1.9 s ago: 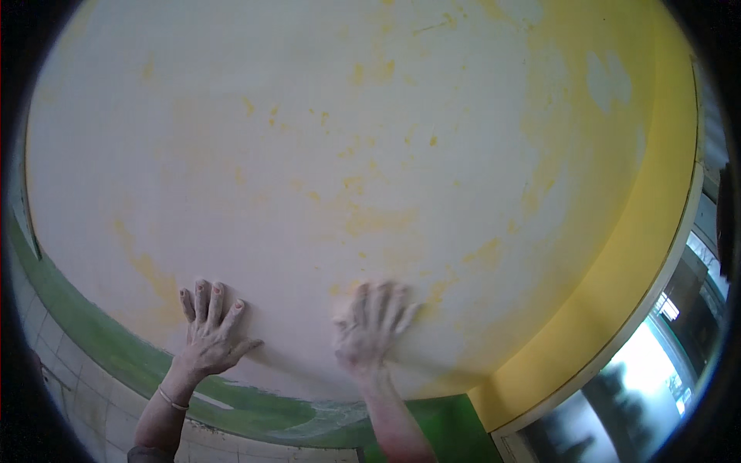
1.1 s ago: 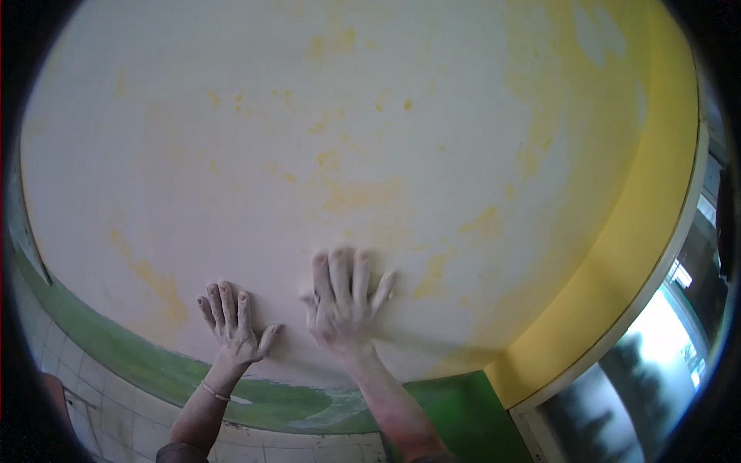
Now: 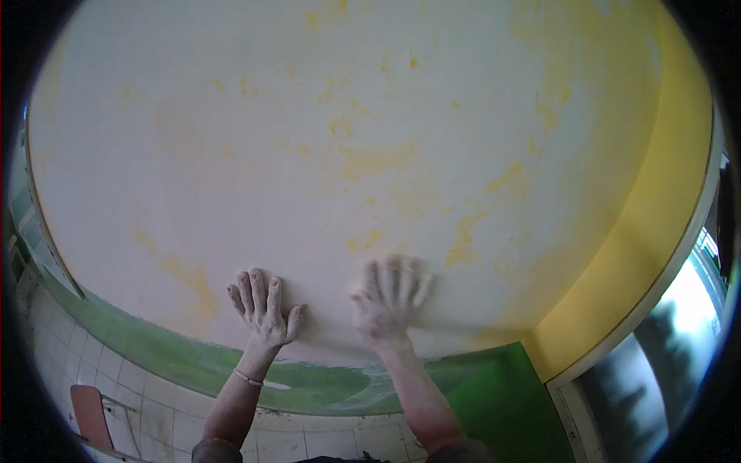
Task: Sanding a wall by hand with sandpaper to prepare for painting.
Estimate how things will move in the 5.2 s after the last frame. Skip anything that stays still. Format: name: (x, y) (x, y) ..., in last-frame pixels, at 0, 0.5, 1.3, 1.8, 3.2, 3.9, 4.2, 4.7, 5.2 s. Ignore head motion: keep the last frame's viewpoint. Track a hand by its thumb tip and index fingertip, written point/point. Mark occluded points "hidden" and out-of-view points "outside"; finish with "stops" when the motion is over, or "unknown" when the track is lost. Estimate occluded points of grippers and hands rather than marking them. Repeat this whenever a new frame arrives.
folded sandpaper: (386, 295) (366, 291) (380, 211) (392, 198) (425, 210) (371, 256) (364, 161) (364, 173) (359, 175)
left hand: (297, 307)/(269, 277) (297, 307)/(272, 278) (292, 307)/(265, 279) (289, 306)/(264, 278) (289, 306)/(266, 279) (313, 295)/(274, 267) (351, 295)/(305, 264) (374, 303)/(324, 278) (375, 309)/(320, 284)
right hand: (359, 286)/(381, 254) (343, 288)/(362, 255) (338, 211)/(383, 169) (337, 200)/(381, 148) (366, 211)/(407, 158) (350, 269)/(335, 227) (327, 195)/(322, 130) (327, 202)/(326, 140) (320, 217)/(302, 162)

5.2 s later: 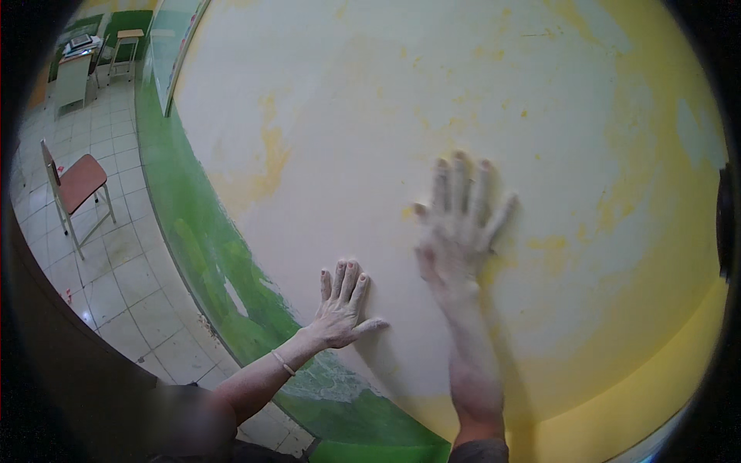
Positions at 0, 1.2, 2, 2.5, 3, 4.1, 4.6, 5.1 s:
folded sandpaper: (456, 211) (362, 340) (382, 181) (422, 149) (461, 158) (490, 182) (517, 230) (524, 230)
left hand: (381, 323)/(359, 272) (345, 342)/(360, 325) (395, 195)/(379, 149) (434, 162)/(431, 116) (470, 171)/(468, 120) (498, 195)/(509, 144) (515, 238)/(530, 191) (527, 230)/(545, 180)
right hand: (408, 218)/(427, 172) (369, 342)/(375, 334) (485, 351)/(497, 331) (488, 357)/(495, 339) (491, 360)/(495, 342) (490, 358)/(494, 343) (486, 358)/(486, 343) (490, 360)/(488, 349)

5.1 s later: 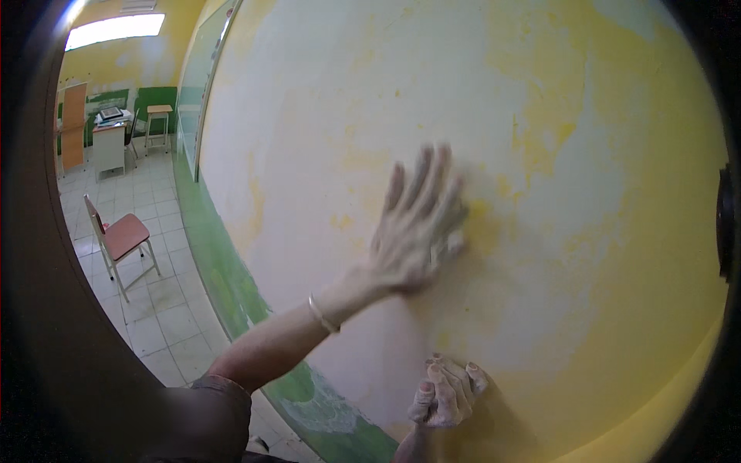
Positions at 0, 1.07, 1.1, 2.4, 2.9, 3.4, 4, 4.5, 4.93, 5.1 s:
folded sandpaper: (442, 226) (432, 256) (430, 238) (422, 208) (418, 195) (424, 246) (412, 208) (424, 266) (366, 282) (394, 246)
left hand: (453, 226)/(449, 163) (448, 283)/(443, 225) (456, 261)/(451, 199) (464, 234)/(407, 141) (437, 218)/(410, 150) (447, 248)/(451, 187) (436, 202)/(430, 143) (449, 268)/(459, 214) (390, 286)/(376, 241) (422, 254)/(425, 199)
right hand: (432, 382)/(432, 369) (434, 387)/(435, 374) (433, 389)/(435, 376) (435, 397)/(435, 383) (429, 398)/(431, 384) stops

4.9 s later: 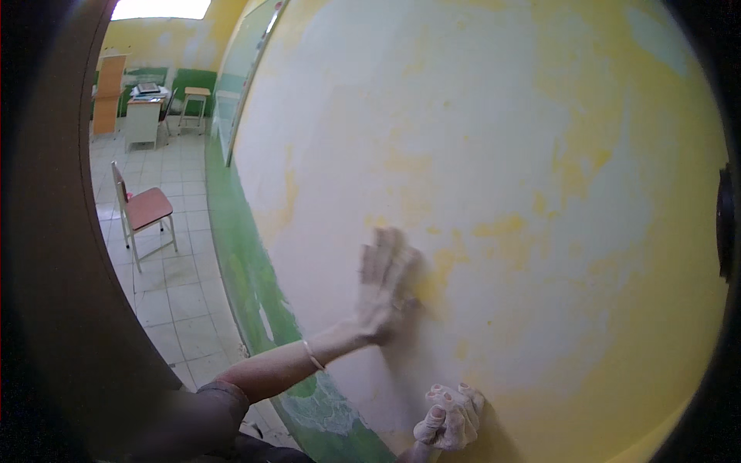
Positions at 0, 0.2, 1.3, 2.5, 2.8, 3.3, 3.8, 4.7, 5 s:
folded sandpaper: (394, 285) (426, 253) (432, 251) (380, 207) (408, 292) (366, 300) (344, 279) (409, 257) (320, 245)
left hand: (416, 292)/(409, 246) (452, 264)/(462, 211) (447, 237)/(459, 188) (398, 214)/(392, 171) (430, 300)/(425, 249) (388, 298)/(378, 260) (366, 278)/(355, 243) (422, 272)/(440, 233) (335, 248)/(329, 220)
right hand: (442, 407)/(440, 397) (442, 410)/(442, 397) (442, 409)/(441, 398) (443, 411)/(443, 400) (443, 407)/(445, 395) (445, 401)/(440, 395) (444, 400)/(443, 392) (564, 177)/(584, 127) (446, 172)/(465, 122)

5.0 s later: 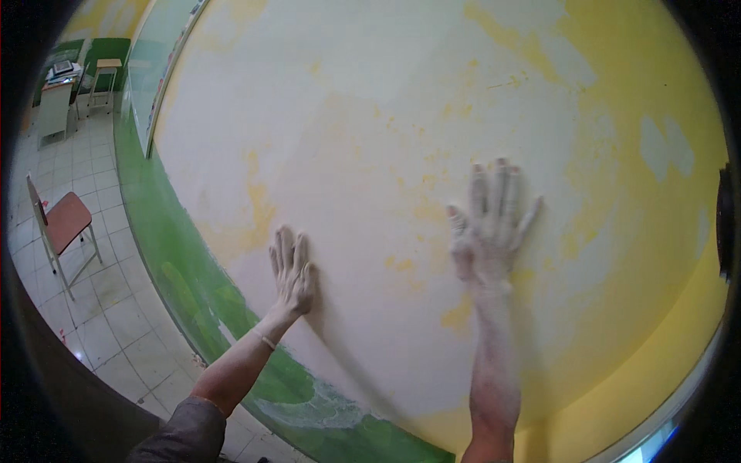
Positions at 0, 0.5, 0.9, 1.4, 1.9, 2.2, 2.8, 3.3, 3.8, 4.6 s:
folded sandpaper: (294, 264) (234, 303) (272, 348) (253, 396) (245, 384) (249, 390) (251, 395) (244, 401) (240, 399) (243, 383)
left hand: (311, 266)/(298, 235) (248, 299)/(240, 274) (278, 351)/(274, 333) (254, 392)/(257, 388) (246, 380)/(247, 372) (251, 386)/(252, 380) (252, 391)/(253, 386) (244, 397)/(246, 390) (242, 396)/(242, 388) (244, 382)/(251, 385)
right hand: (452, 208)/(479, 165) (449, 257)/(460, 213) (458, 119)/(481, 85) (313, 191)/(315, 154) (431, 257)/(440, 214) (534, 144)/(554, 109) (426, 127)/(446, 90) (373, 173)/(383, 129) (338, 270)/(337, 232) (535, 112)/(559, 86)

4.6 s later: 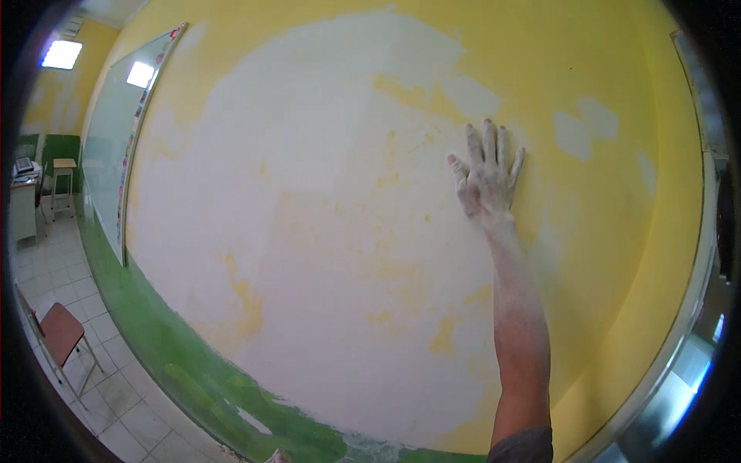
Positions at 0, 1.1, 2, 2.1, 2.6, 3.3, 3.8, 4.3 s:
folded sandpaper: (278, 456) (288, 297) (230, 232) (224, 238) (222, 237) (226, 247) (219, 209) (402, 101)
left hand: (279, 455)/(286, 456) (305, 314)/(296, 284) (237, 246)/(226, 218) (233, 247)/(222, 219) (232, 244)/(222, 219) (239, 257)/(231, 230) (215, 221)/(222, 202) (260, 200)/(260, 166)
right hand: (453, 159)/(469, 128) (377, 52)/(395, 27) (331, 55)/(346, 25) (334, 72)/(343, 40) (490, 46)/(513, 33) (355, 25)/(390, 3) (251, 165)/(262, 140) (400, 95)/(420, 100)

